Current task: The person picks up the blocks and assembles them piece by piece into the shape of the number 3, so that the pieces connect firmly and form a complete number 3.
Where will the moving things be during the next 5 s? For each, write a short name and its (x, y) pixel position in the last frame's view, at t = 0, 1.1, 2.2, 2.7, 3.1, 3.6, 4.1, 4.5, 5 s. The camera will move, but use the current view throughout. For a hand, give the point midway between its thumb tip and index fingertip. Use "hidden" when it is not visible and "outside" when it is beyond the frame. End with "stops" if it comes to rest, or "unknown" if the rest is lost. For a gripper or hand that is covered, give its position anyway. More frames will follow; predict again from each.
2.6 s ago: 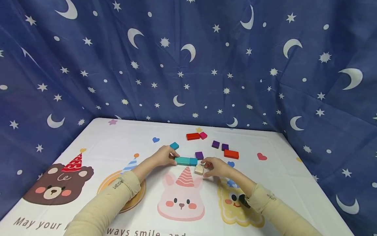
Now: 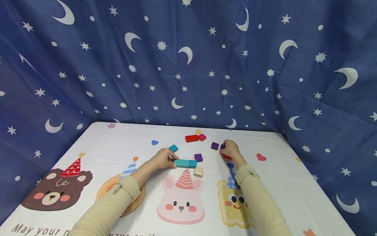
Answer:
purple cube block: (223, 147) (222, 141) (218, 138) (213, 144) (210, 149) (204, 164) (201, 174) (200, 180) (199, 182)
right hand: (221, 149) (221, 142) (217, 140) (213, 145) (210, 151) (205, 167) (201, 176) (200, 182) (199, 185)

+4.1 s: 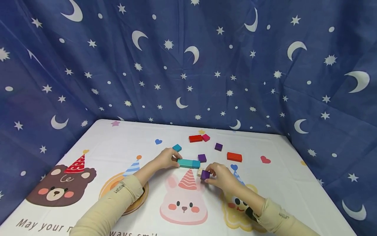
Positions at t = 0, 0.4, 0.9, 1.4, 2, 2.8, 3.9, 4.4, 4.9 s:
purple cube block: (205, 175) (204, 180) (204, 183) (203, 183) (201, 181) stops
right hand: (205, 177) (204, 182) stops

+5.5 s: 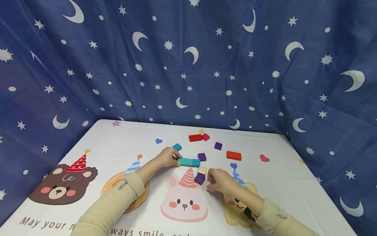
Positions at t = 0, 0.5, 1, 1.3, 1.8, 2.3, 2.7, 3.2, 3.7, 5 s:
left hand: (181, 161) (180, 161) (181, 161) (181, 161) (181, 161) (181, 162) (181, 161) (183, 159) (196, 151) (220, 141)
right hand: (206, 185) (212, 181) (221, 168) (224, 166) (227, 162) (231, 158) (233, 154) (236, 155) stops

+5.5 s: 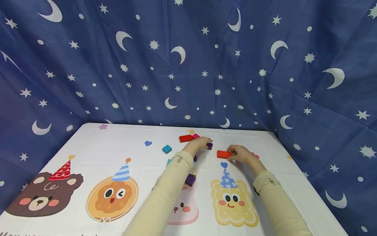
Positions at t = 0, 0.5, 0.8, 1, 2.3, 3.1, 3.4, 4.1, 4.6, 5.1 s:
purple cube block: (209, 146) (208, 150) (208, 151) (208, 151) (202, 149) (194, 144) (192, 145) (183, 151) (174, 156) (166, 165)
orange-red rectangular block: (224, 155) (224, 154) (224, 155) (224, 154) (223, 155) (214, 153) (212, 152) (201, 153) (192, 159) (186, 166)
left hand: (209, 144) (207, 151) (206, 150) (206, 150) (202, 150) (195, 145) (193, 146) (185, 153) (176, 158) (168, 166)
right hand: (227, 156) (227, 156) (227, 156) (227, 156) (226, 156) (218, 156) (215, 155) (204, 157) (196, 162) (189, 168)

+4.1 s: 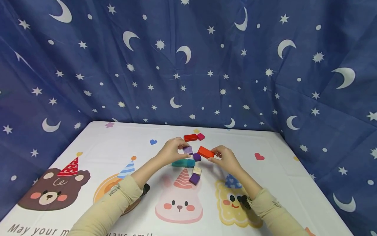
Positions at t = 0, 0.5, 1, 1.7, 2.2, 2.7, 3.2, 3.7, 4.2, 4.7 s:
purple cube block: (188, 150) (179, 155) (171, 164) (162, 172) (161, 174) (162, 177) (164, 179) stops
orange-red rectangular block: (206, 153) (197, 158) (191, 165) (181, 172) (177, 178) (179, 182) stops
left hand: (189, 152) (180, 157) (173, 165) (164, 173) (162, 175) (164, 179) (165, 181) stops
right hand: (209, 157) (200, 161) (193, 167) (185, 174) (180, 180) (183, 184) stops

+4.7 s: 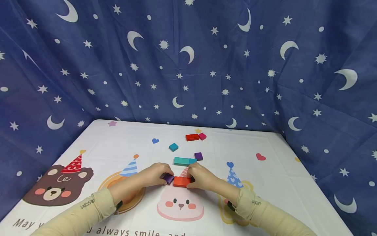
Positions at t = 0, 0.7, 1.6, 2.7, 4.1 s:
left hand: (170, 179) (170, 179) (171, 180) (172, 179) (175, 159)
right hand: (187, 184) (186, 184) (186, 184) (184, 179) (203, 162)

